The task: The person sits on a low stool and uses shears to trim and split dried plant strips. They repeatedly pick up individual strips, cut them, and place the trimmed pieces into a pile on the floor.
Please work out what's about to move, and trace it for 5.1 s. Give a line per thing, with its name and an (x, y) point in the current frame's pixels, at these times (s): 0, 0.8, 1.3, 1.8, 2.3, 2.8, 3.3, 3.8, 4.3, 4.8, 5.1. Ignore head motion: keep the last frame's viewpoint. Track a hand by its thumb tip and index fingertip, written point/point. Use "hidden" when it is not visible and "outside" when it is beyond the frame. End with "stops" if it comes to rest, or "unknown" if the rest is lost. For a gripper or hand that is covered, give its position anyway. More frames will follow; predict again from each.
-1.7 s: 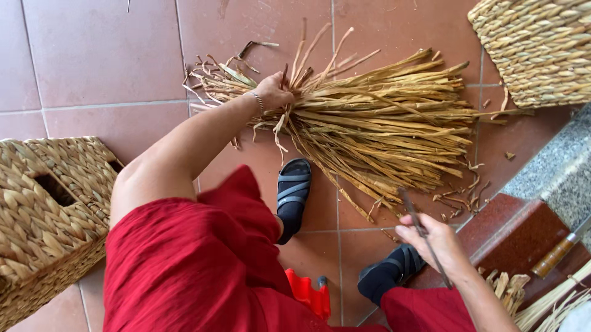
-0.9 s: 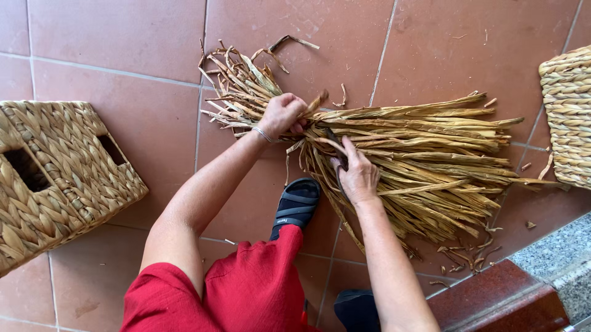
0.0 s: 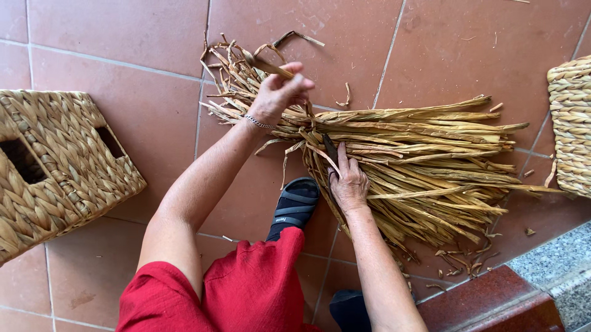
dark metal shears: (332, 154) (332, 158) (331, 155) (331, 156) (334, 159) (346, 133) (371, 139) (291, 213) (334, 223) (348, 232) (360, 232)
large bundle of dried plant strips: (365, 148) (368, 150) (367, 147) (367, 148) (368, 147) (369, 148) (364, 144) (362, 145) (358, 130) (319, 123) (321, 119)
dried plant binding strip: (294, 83) (302, 109) (300, 125) (298, 129) (298, 120) (318, 132) (348, 117) (300, 185) (302, 172) hidden hidden
left hand: (299, 81)/(302, 70) (282, 105)/(276, 109) (299, 122)/(276, 117) (285, 122)/(277, 121) (276, 113)/(281, 105) (308, 122)/(308, 113) (299, 112)/(302, 101) (297, 162)/(320, 108) (317, 117)/(333, 102) (243, 134)/(265, 82) (322, 148)/(350, 75)
right hand: (332, 171)/(343, 141) (334, 174)/(342, 143) (333, 174)/(341, 141) (334, 174)/(342, 141) (329, 176)/(341, 146) (329, 135)/(343, 115) (347, 137)/(362, 124) (288, 223)/(292, 203) (327, 234)/(338, 218) (338, 219)/(345, 211) (347, 222)/(357, 211)

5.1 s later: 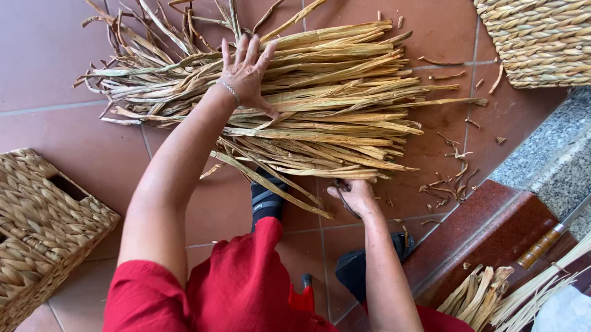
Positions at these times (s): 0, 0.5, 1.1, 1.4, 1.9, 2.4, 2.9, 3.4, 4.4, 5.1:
dark metal shears: (344, 196) (318, 155) (392, 214) (382, 204) (523, 242) outside outside outside outside outside
large bundle of dried plant strips: (259, 97) (231, 87) (233, 106) stops
flat dried plant strip: hidden hidden hidden hidden (364, 159) (494, 324) (470, 322) (502, 307) (468, 325) outside
left hand: (274, 126)/(273, 46) (199, 117)/(210, 83) (241, 137)/(232, 116) (285, 106)/(281, 99) (363, 163)/(367, 154) outside/(508, 308) (546, 322)/(522, 312) (557, 307)/(551, 304) outside (385, 290)/(410, 267)
right hand: (328, 190)/(335, 177) (312, 143)/(318, 133) (380, 218)/(394, 203) (369, 200)/(374, 194) (493, 228)/(517, 207) outside outside outside/(579, 312) outside outside

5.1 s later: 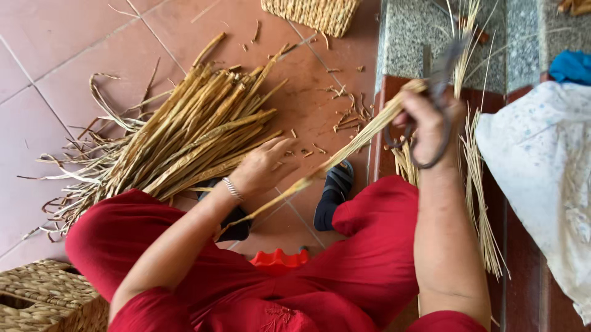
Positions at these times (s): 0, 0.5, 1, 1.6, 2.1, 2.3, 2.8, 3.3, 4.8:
dark metal shears: (432, 103) (344, 119) (323, 131) (323, 131) (322, 130) (322, 133) (324, 129) (321, 134) (492, 92)
flat dried plant strip: (332, 161) (278, 163) (281, 160) (282, 165) (278, 167) (276, 170) (269, 170) (275, 169) (348, 114)
left hand: (294, 168)/(293, 140) (307, 104)/(308, 102) (299, 100)/(301, 102) (302, 100)/(304, 106) (300, 104)/(303, 109) (301, 108)/(303, 112) (296, 103)/(302, 107) (292, 99)/(293, 105) (258, 151)/(259, 153)
right hand: (411, 95)/(410, 93) (324, 111)/(325, 103) (308, 123)/(312, 119) (312, 123)/(319, 125) (311, 123)/(314, 125) (313, 124)/(307, 118) (317, 126)/(317, 129) (312, 129)/(306, 124) (486, 67)/(487, 72)

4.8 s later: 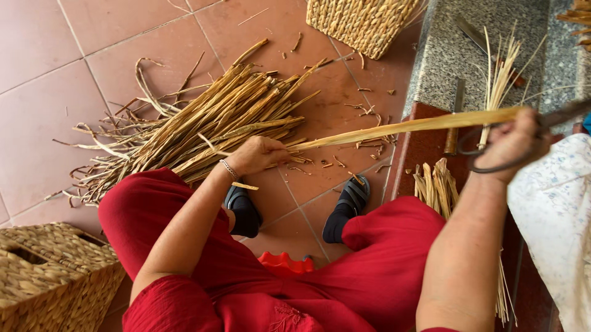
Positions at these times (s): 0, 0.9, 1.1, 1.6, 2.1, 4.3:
dark metal shears: (526, 134) (379, 138) (368, 138) (383, 129) (387, 124) hidden
flat dried plant strip: (379, 132) (288, 99) (304, 110) (320, 119) (335, 134) (448, 216)
left hand: (285, 153)/(285, 156) (284, 130)/(296, 90) (294, 144)/(314, 104) (299, 154)/(329, 123) (327, 150)/(334, 122) (255, 140)/(256, 124)
right hand: (524, 108)/(523, 113) (377, 123)/(359, 127) (364, 125)/(345, 124) (371, 116)/(362, 123) (366, 117)/(362, 111) (577, 258)/(573, 266)

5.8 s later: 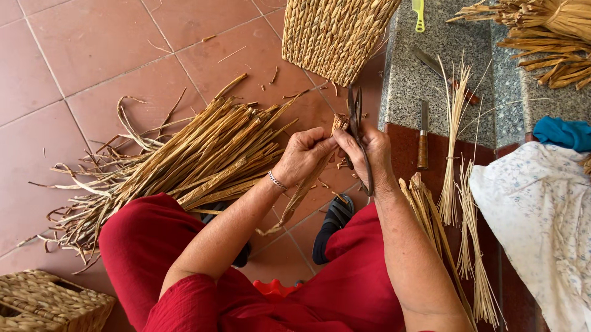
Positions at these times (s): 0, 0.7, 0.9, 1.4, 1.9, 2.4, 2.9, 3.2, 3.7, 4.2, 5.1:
dark metal shears: (357, 138) (453, 126) (477, 134) (491, 187) (496, 195) (399, 142) (334, 156) (327, 163) (325, 163) (336, 153) (398, 147)
flat dried plant strip: (307, 183) (354, 178) (365, 184) (375, 213) (364, 191) (325, 191) (303, 183) (288, 192) (287, 199) (286, 200) (255, 104)
left hand: (336, 140)/(338, 145) (332, 191)/(328, 210) (318, 208)/(308, 227) (255, 244)/(248, 260) (224, 202)/(226, 201) (306, 166)/(308, 147) (304, 137)/(305, 137) (300, 135)/(303, 134) (301, 136)/(304, 138) (310, 147)/(312, 145) (192, 87)/(206, 77)
right hand: (340, 132)/(342, 130) (440, 116)/(441, 113) (465, 122)/(469, 121) (487, 155)/(490, 155) (499, 161)/(498, 164) (377, 139)/(380, 132) (316, 150)/(321, 137) (306, 159)/(322, 142) (308, 159)/(324, 153) (317, 149)/(321, 153) (400, 126)/(391, 128)

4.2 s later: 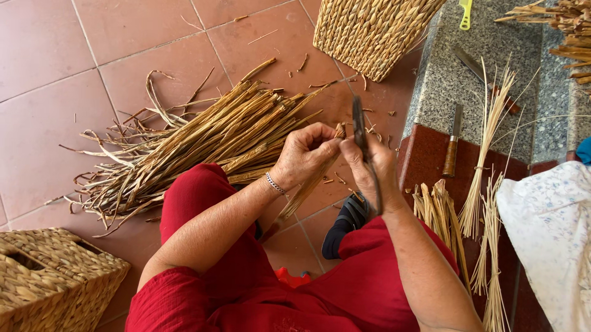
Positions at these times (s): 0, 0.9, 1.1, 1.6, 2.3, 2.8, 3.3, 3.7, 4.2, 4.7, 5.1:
dark metal shears: (364, 150) (428, 152) (429, 151) (396, 153) (404, 148) (538, 219) outside outside outside (475, 195) (435, 144)
flat dried plant strip: (303, 192) (282, 91) (282, 106) (328, 124) (335, 142) (405, 173) (461, 286) (450, 301) (459, 268) hidden hidden
flat dried plant strip: hidden hidden hidden hidden hidden hidden hidden hidden (247, 178) (291, 161) (355, 173)
left hand: (337, 142)/(339, 140) (225, 67)/(238, 58) (202, 52)/(216, 43) (316, 138)/(324, 143) (327, 154)/(333, 156) (317, 156)/(318, 149) (412, 188)/(440, 184) (330, 159)/(332, 154) (270, 168)/(270, 166) (303, 163)/(298, 159) (357, 178)/(351, 176)
right hand: (345, 145)/(348, 148) (434, 130)/(423, 130) (422, 132)/(419, 135) (386, 141)/(385, 129) (389, 136)/(381, 138) (544, 199)/(535, 201) outside outside outside (478, 186)/(469, 179) (411, 137)/(412, 136)

